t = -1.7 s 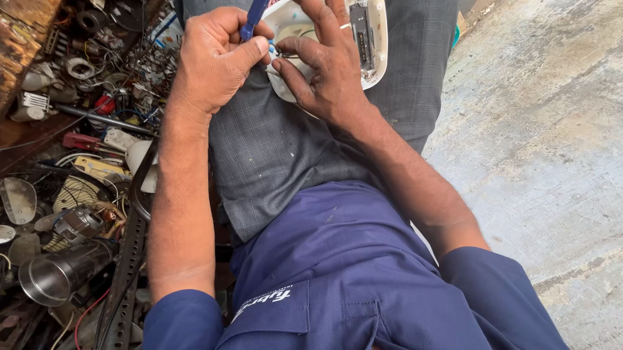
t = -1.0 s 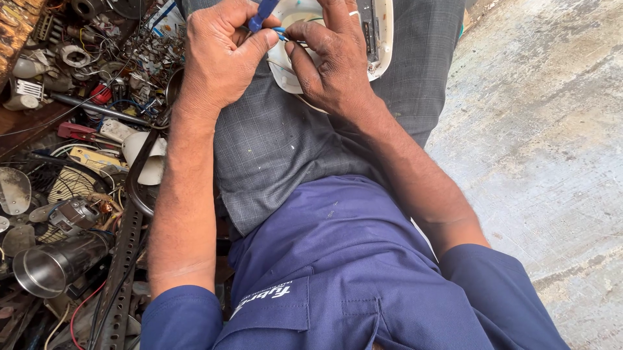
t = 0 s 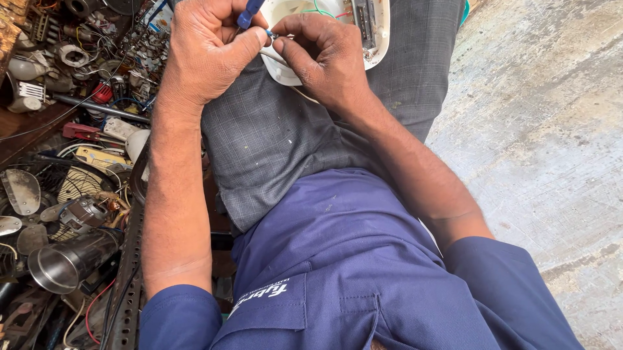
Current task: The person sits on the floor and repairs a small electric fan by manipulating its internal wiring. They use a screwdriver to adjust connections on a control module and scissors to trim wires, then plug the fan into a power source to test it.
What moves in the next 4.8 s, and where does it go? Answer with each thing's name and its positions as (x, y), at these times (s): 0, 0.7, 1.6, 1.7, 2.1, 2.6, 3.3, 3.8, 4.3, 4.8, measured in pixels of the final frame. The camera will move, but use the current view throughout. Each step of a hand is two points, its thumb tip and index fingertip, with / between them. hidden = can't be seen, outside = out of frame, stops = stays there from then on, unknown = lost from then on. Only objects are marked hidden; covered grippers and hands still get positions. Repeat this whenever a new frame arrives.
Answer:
blue-handled screwdriver: (245, 18) (251, 22) (259, 20) (260, 21) (259, 22) (276, 27) (275, 27) (267, 29) (254, 33) (277, 39)
white plastic fan housing with wires: (324, 27) (326, 31) (328, 33) (328, 34) (327, 33) (328, 35) (331, 36) stops
left hand: (260, 33)/(261, 29) (266, 23)/(265, 22) (267, 31)/(270, 17) (271, 29)/(264, 25) (276, 22)/(259, 37) (282, 28)/(274, 40) (265, 29)/(270, 36) (274, 26)/(264, 48) (270, 28)/(256, 43) (279, 40)/(274, 33)
right hand: (277, 44)/(276, 33) (274, 34)/(279, 27) (283, 32)/(281, 18) (283, 32)/(280, 18) (283, 32)/(286, 33) (296, 29)/(299, 27) (298, 33)/(291, 16) (293, 39)/(287, 27) (301, 47)/(290, 33) (309, 45)/(307, 32)

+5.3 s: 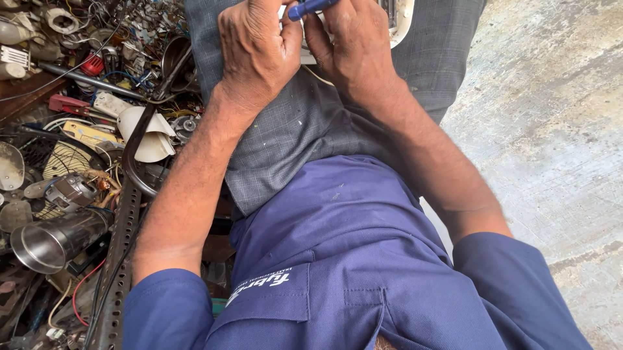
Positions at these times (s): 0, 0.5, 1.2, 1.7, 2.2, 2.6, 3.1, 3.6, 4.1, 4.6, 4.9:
blue-handled screwdriver: (297, 12) (290, 7) (293, 12) (267, 8) (247, 8) (232, 4) outside outside (252, 6) outside (324, 73)
white plastic fan housing with wires: (347, 16) (349, 17) (343, 15) (342, 13) (339, 9) (337, 6) outside (334, 0) (334, 0) outside outside
left hand: (290, 2)/outside (284, 3)/outside (292, 16)/(288, 0) (272, 16)/outside (271, 19)/(262, 15) outside outside outside/(211, 27) (258, 8)/(250, 0) (228, 7)/outside (306, 56)/(313, 40)
right hand: (312, 22)/(316, 3) (308, 16)/(314, 10) (320, 6)/(320, 16) (299, 16)/(295, 5) unknown

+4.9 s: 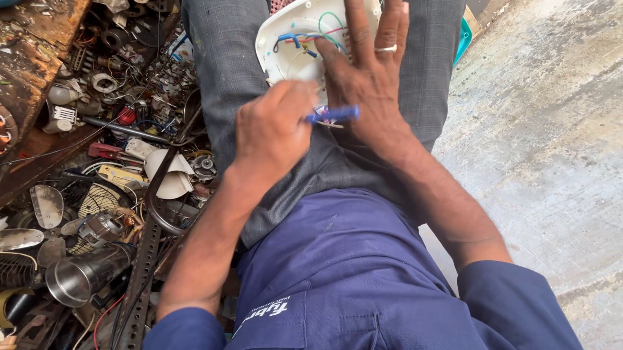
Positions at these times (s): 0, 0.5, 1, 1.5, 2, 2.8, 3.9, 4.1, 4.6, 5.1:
blue-handled screwdriver: (317, 116) (283, 65) (293, 63) (282, 65) (277, 60) (292, 72) (273, 66) (274, 66) (276, 65) (286, 61)
white plastic fan housing with wires: (319, 47) (322, 50) (322, 54) (323, 55) (329, 65) stops
left hand: (301, 102)/(305, 89) (296, 74)/(287, 68) (303, 76)/(296, 69) (293, 73)/(282, 74) (291, 66)/(279, 72) (294, 70)/(288, 71) (298, 72)/(293, 67) (298, 78)/(293, 72) (298, 71)/(295, 70) (288, 69)/(285, 71)
right hand: (333, 70)/(325, 45) (316, 83)/(316, 64) (311, 85)/(314, 74) (306, 85)/(304, 75) (303, 71)/(300, 63) (304, 70)/(301, 69) (309, 71)/(302, 70) (302, 74)/(300, 71) (301, 72)/(305, 75) (297, 69)/(295, 63)

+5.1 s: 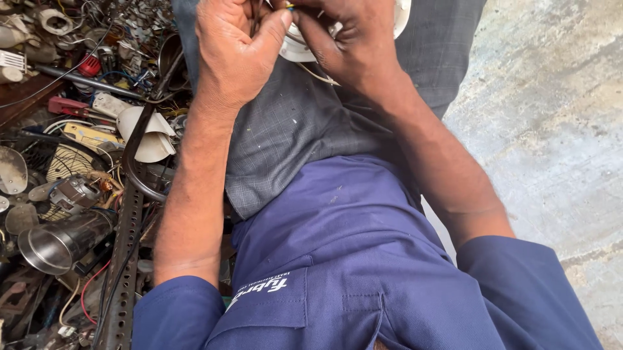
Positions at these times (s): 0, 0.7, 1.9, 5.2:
blue-handled screwdriver: (284, 1) outside outside hidden
white plastic fan housing with wires: (341, 14) (342, 5) outside hidden
left hand: (285, 12)/(282, 14) (299, 12)/outside (219, 17)/(221, 6) outside
right hand: (297, 12)/(295, 4) (337, 8)/(335, 10) (301, 50)/(301, 19) unknown

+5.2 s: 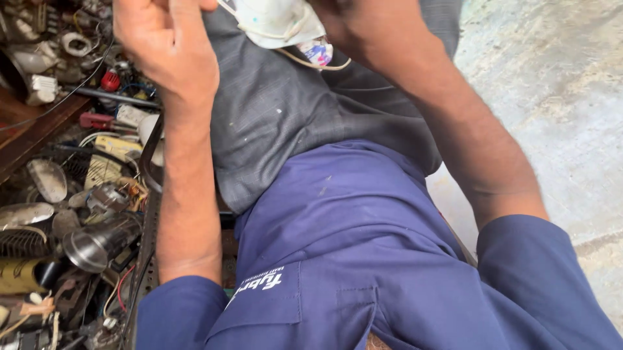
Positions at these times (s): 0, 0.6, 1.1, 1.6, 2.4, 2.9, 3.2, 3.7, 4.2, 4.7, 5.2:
blue-handled screwdriver: hidden outside (125, 16) (152, 59) (277, 71) (261, 52) (274, 64) (282, 59) (293, 52) (290, 47) (286, 41)
left hand: outside outside (183, 15)/(204, 5) (217, 28)/(218, 15) (294, 41)/(288, 33) (293, 30)/(288, 27) (296, 38)/(292, 31) (300, 53)/(295, 34) (236, 125)/(231, 98) (265, 94)/(269, 65) (277, 74)/(268, 72)

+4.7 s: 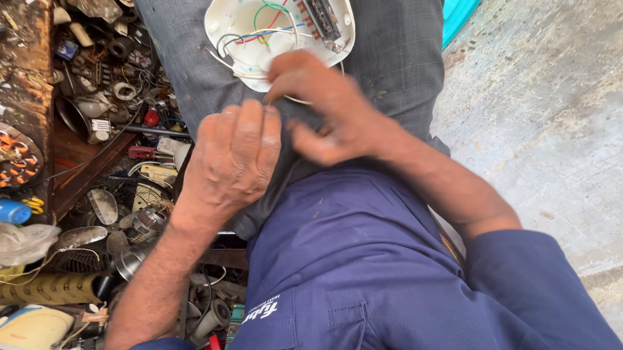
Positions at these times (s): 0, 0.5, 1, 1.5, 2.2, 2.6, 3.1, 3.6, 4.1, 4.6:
blue-handled screwdriver: (280, 92) (278, 87) (284, 88) (288, 85) (283, 82) (280, 80) (282, 76) (159, 139) (288, 78) (277, 59)
white plastic fan housing with wires: (279, 33) (279, 34) (278, 32) (279, 34) (289, 28) (296, 25) (298, 22) (298, 23) (294, 18) (295, 24)
left hand: (263, 134)/(264, 109) (272, 115)/(264, 114) (280, 124)/(275, 115) (294, 128)/(290, 120) (305, 113)/(301, 101) (303, 114)/(293, 100) (305, 108)/(293, 88) (185, 114)/(168, 106) (301, 76)/(292, 58) (289, 58)/(283, 54)
right hand: (296, 120)/(281, 94) (295, 76)/(299, 66) (288, 71)/(299, 70) (291, 71)/(298, 67) (301, 72)/(306, 62) (309, 69)/(313, 59) (310, 62)/(313, 57) (312, 67)/(311, 59) (315, 75)/(316, 62) (306, 68)/(312, 59)

